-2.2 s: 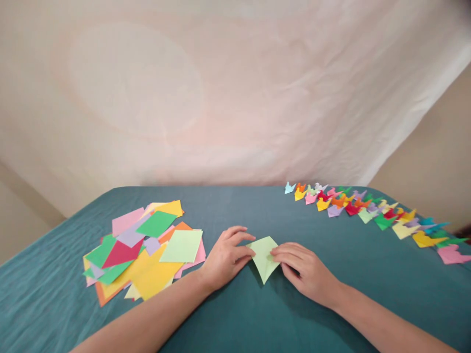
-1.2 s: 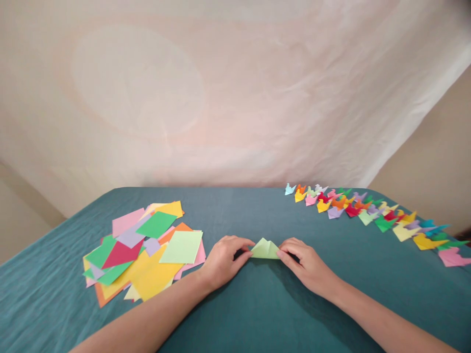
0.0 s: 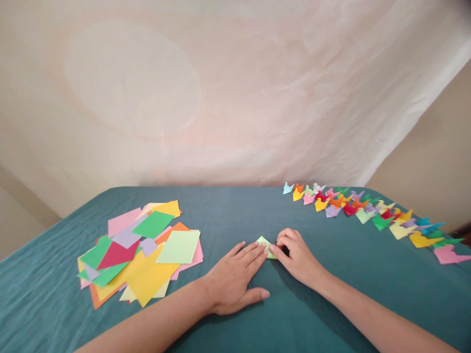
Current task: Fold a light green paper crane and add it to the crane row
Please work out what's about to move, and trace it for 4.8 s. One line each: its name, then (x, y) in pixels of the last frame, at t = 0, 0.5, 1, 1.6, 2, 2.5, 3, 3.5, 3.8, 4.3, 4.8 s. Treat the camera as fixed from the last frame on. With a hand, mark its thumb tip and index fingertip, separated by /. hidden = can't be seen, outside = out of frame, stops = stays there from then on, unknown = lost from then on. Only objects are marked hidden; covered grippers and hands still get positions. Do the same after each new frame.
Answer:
right hand: (273, 246)/(280, 254) (273, 253)/(263, 248) (273, 257)/(261, 247) (272, 257)/(261, 246) (272, 258)/(262, 248) (272, 258)/(260, 245) (273, 258)/(262, 245) (272, 263)/(263, 255) (271, 265)/(261, 253) (272, 270)/(262, 257) (274, 280)/(262, 262)

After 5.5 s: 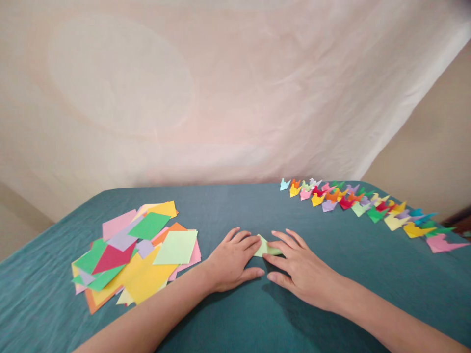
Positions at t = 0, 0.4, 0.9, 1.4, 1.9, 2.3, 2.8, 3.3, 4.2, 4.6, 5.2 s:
left hand: (265, 274)/(266, 244) (265, 274)/(266, 245) (266, 274)/(267, 244) (266, 276)/(266, 245) (264, 272)/(266, 244) (263, 270)/(261, 259) (268, 278)/(265, 259) (262, 272)/(255, 261) (240, 259)/(240, 260) (260, 273)/(257, 259) (262, 274)/(255, 261)
right hand: (270, 275)/(263, 260) (276, 271)/(277, 264) (290, 267)/(288, 262) (285, 262)/(264, 257) (275, 260)/(259, 253) (272, 261)/(259, 254) (272, 261)/(259, 254) (272, 260)/(260, 255) (271, 260)/(261, 254) (271, 264)/(261, 253) (278, 266)/(272, 255)

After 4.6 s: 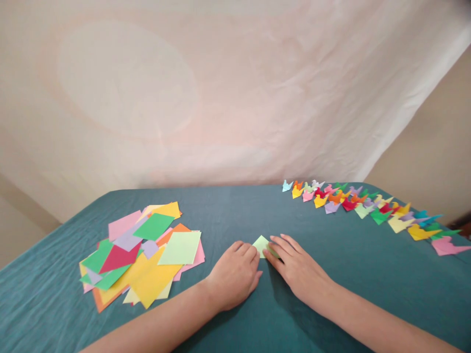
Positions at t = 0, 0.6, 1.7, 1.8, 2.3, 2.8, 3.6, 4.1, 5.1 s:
left hand: (264, 274)/(260, 260) (265, 275)/(258, 262) (258, 262)/(256, 243) (258, 262)/(257, 243) (251, 255)/(259, 236) (246, 242)/(252, 232) (257, 256)/(260, 241) (256, 254)/(255, 248) (255, 260)/(260, 263)
right hand: (274, 265)/(264, 254) (281, 267)/(275, 256) (279, 250)/(268, 233) (274, 251)/(265, 231) (269, 249)/(265, 247) (272, 240)/(277, 254) (269, 246)/(272, 259) (268, 248)/(275, 259) (275, 239)/(274, 242)

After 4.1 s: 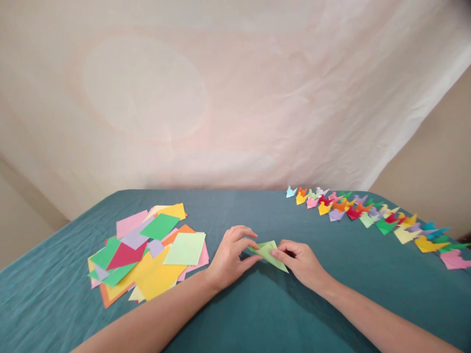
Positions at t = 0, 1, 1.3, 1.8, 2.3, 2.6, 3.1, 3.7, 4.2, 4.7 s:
left hand: (261, 257)/(260, 251) (260, 263)/(265, 266) (261, 263)/(265, 266) (260, 263)/(266, 264) (259, 260)/(265, 260) (257, 252)/(260, 255) (255, 248)/(260, 239) unknown
right hand: (273, 251)/(279, 264) (279, 243)/(278, 247) (283, 244)/(281, 248) (286, 252)/(268, 255) (294, 262)/(271, 261) (284, 263)/(275, 261) (281, 241)/(280, 252) (279, 242)/(278, 248) (277, 242)/(274, 245) (276, 244)/(275, 246)

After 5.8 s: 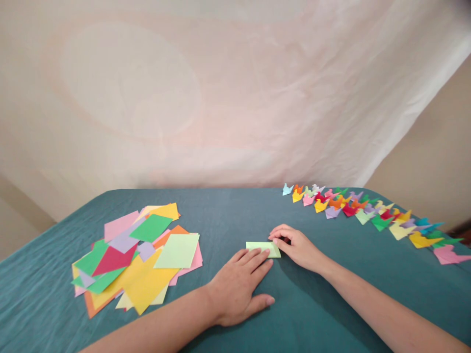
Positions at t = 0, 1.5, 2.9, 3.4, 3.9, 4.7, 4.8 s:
right hand: (275, 239)/(270, 242) (304, 264)/(271, 249) (302, 261)/(272, 250) (293, 256)/(273, 250) (279, 266)/(264, 261) (288, 263)/(276, 264) (289, 264)/(277, 263)

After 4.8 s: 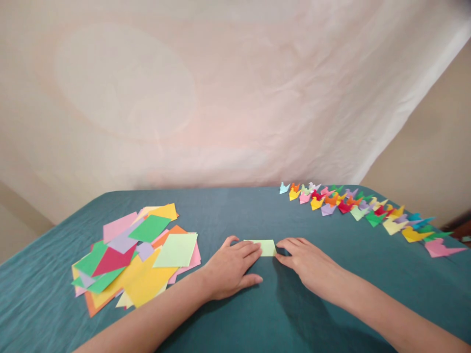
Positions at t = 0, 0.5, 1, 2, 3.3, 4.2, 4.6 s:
light green origami paper: (261, 247) (259, 247) (259, 247) (258, 248) (258, 248) (261, 235) (264, 239)
left hand: (264, 281)/(267, 254) (264, 282)/(268, 257) (262, 280)/(265, 258) (254, 273)/(246, 263) (248, 259)/(248, 250) (250, 237)/(257, 234) (260, 243)/(259, 233)
right hand: (285, 260)/(273, 260) (274, 263)/(266, 261) (275, 262)/(268, 261) (280, 259)/(266, 260) (283, 259)/(267, 259) (273, 246)/(268, 240) (273, 236)/(272, 245)

